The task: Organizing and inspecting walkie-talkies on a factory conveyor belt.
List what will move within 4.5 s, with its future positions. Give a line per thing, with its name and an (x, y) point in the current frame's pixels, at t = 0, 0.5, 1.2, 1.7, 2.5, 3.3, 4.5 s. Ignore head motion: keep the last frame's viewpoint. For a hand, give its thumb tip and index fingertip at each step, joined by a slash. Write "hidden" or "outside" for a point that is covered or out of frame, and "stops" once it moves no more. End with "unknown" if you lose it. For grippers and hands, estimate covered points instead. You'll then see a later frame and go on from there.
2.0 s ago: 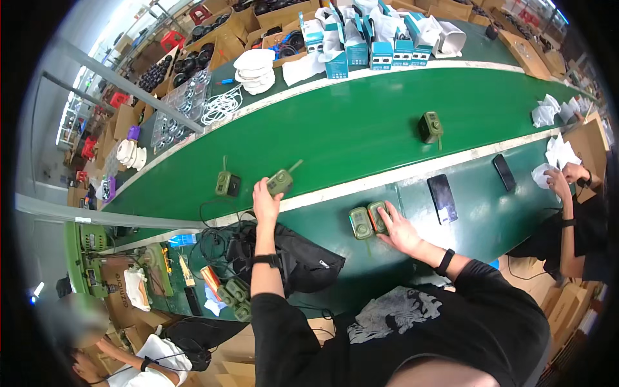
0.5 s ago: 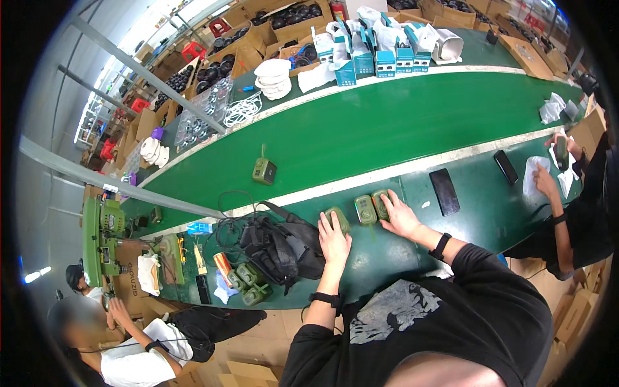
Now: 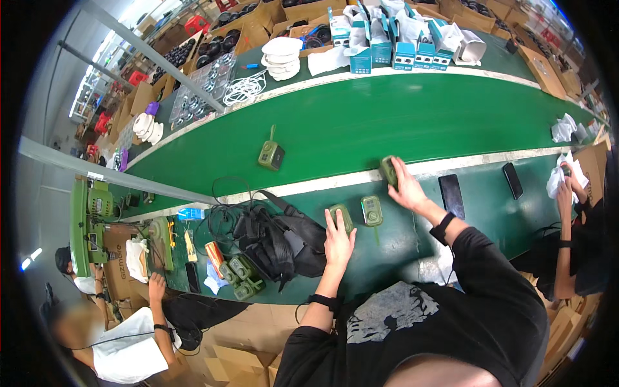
olive green walkie-talkie: (390, 170) (408, 138) stops
olive green walkie-talkie: (371, 210) (371, 210) (371, 210) (370, 209) hidden (383, 205) (385, 204)
olive green walkie-talkie: (340, 218) (346, 215) (348, 210) (349, 210) (349, 210) (363, 209) (366, 210)
olive green walkie-talkie: (271, 155) (271, 155) (271, 155) (271, 155) (271, 155) (271, 155) (340, 213)
left hand: (354, 229)/(336, 209) (358, 229)/(343, 207) (359, 224)/(346, 200) (359, 224)/(346, 201) (360, 225)/(346, 202) (363, 214)/(351, 193) (311, 213)/(332, 206)
right hand: (390, 187)/(395, 157) (381, 180)/(380, 159) (369, 227)/(373, 198) (368, 226)/(372, 198) unknown

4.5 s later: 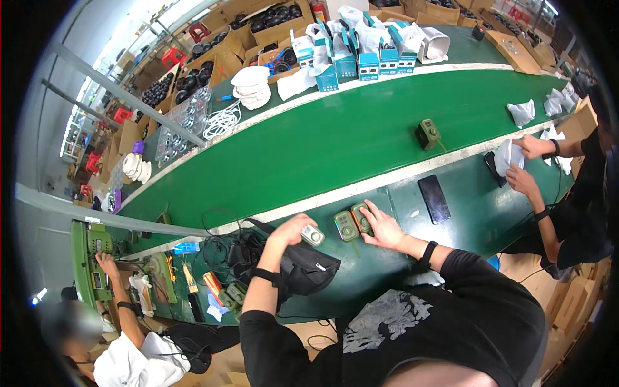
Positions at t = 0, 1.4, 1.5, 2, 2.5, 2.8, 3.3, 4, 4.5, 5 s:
olive green walkie-talkie: (363, 218) (341, 173) (339, 162) (399, 180) stops
olive green walkie-talkie: (311, 235) (325, 233) stops
left hand: (296, 236)/(315, 227) (339, 247)/(323, 225) (340, 249)/(323, 227) (337, 247)/(321, 226) stops
right hand: (365, 236)/(363, 208) (356, 185)/(357, 150) (353, 176)/(358, 142) (349, 246)/(346, 219) stops

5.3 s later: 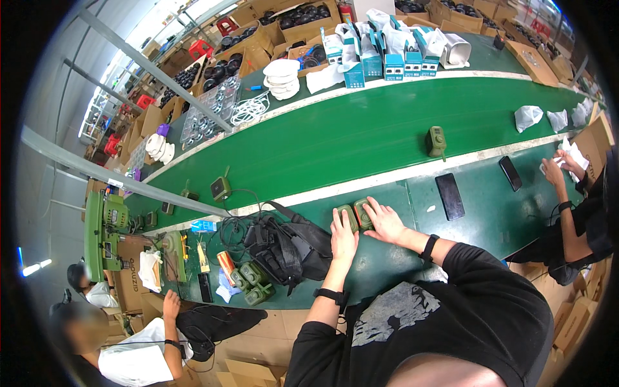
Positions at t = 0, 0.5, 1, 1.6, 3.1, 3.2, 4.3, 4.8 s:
olive green walkie-talkie: (365, 213) (364, 212) (384, 205) (388, 205) (435, 136) stops
olive green walkie-talkie: (346, 219) (349, 219) (362, 217) (367, 214) stops
olive green walkie-talkie: (221, 189) (221, 189) (221, 189) (221, 189) (336, 199) (338, 202) (345, 226) (344, 223)
left hand: (356, 233)/(343, 210) (360, 233)/(340, 210) (376, 229)/(347, 206) (296, 191)/(278, 184) (356, 228)/(338, 203) (357, 230)/(341, 205) (350, 235)/(342, 211) (354, 237)/(347, 213)
right hand: (367, 234)/(366, 204) (367, 231)/(362, 198) (385, 224)/(384, 196) (389, 223)/(388, 195) (369, 228)/(367, 203) (369, 232)/(368, 204) stops

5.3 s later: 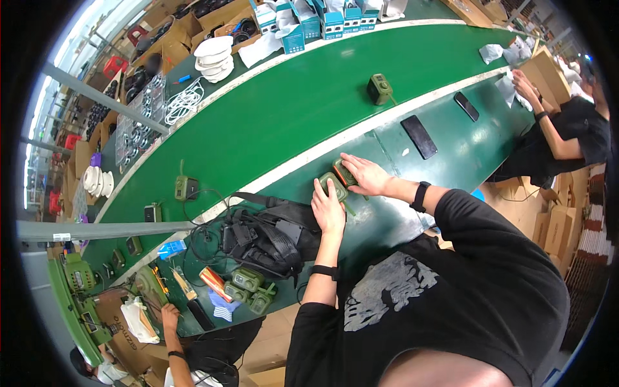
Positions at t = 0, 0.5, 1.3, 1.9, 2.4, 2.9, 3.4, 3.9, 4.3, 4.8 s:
olive green walkie-talkie: (345, 172) (355, 175) (383, 171) (378, 156) (349, 109) (396, 76) stops
olive green walkie-talkie: (333, 187) (331, 188) (337, 183) (352, 166) (359, 162) stops
olive green walkie-talkie: (187, 188) (187, 188) (187, 188) (187, 188) (187, 188) (222, 151) (339, 170) (350, 173) (346, 176) (344, 176)
left hand: (339, 203)/(327, 180) (336, 201)/(322, 179) (339, 200)/(323, 176) (357, 184)/(343, 157) (264, 151)/(237, 147) (233, 175)/(216, 166) (318, 190)/(335, 171) (356, 186)/(331, 168) (347, 189)/(333, 165) (348, 188)/(331, 165)
right hand: (351, 189)/(344, 162) (357, 192)/(348, 165) (366, 197)/(357, 171) (373, 178)/(366, 150) (359, 127)/(355, 97) (345, 130)/(337, 104) (358, 184)/(357, 148) (358, 180)/(355, 152) stops

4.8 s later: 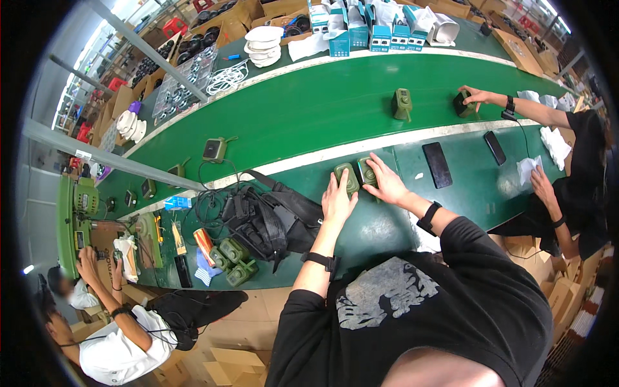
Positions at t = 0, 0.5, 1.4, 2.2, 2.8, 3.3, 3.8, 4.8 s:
olive green walkie-talkie: (368, 171) (368, 171) (365, 170) (364, 169) (361, 164) (357, 158) (344, 112) (362, 100)
olive green walkie-talkie: (214, 150) (214, 150) (214, 150) (214, 150) (214, 150) (214, 150) (214, 150) (289, 117)
left hand: (354, 195)/(344, 169) (355, 196)/(345, 169) (356, 196)/(345, 170) (357, 197)/(346, 171) (358, 198)/(347, 172) (360, 197)/(349, 170) (306, 155)/(288, 144) (331, 171)/(306, 144)
right hand: (365, 187)/(370, 160) (366, 188)/(371, 161) (367, 188)/(371, 161) (368, 189)/(372, 162) (368, 190)/(372, 162) (369, 191)/(371, 164) (369, 139)/(370, 114) (382, 125)/(385, 103)

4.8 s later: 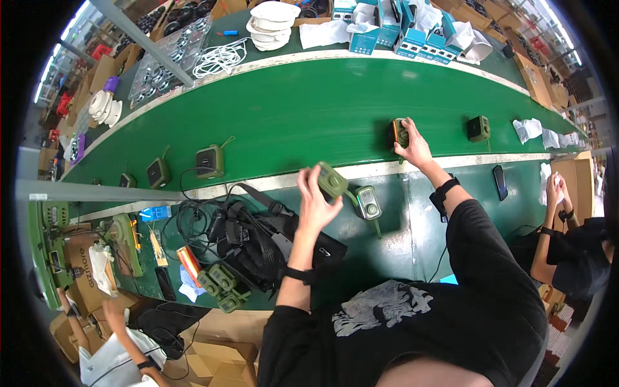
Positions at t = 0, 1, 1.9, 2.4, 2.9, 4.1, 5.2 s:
olive green walkie-talkie: (399, 134) (485, 167) stops
olive green walkie-talkie: (331, 181) (334, 222) (335, 216) (334, 211) (333, 210) (345, 207) (348, 204)
olive green walkie-talkie: (209, 162) (209, 162) (209, 162) (209, 162) (209, 162) (209, 162) (316, 157)
left hand: (337, 196)/(313, 164) (334, 212)/(327, 186) (334, 211)/(325, 185) (334, 212)/(325, 185) (335, 213)/(326, 186) (350, 220)/(342, 190) (316, 166)/(292, 133)
right hand: (395, 145)/(403, 120) (377, 191)/(375, 173) (362, 216)/(365, 185) (363, 216)/(366, 186) (362, 216)/(366, 186) (364, 214)/(367, 186) (367, 219)/(370, 190)

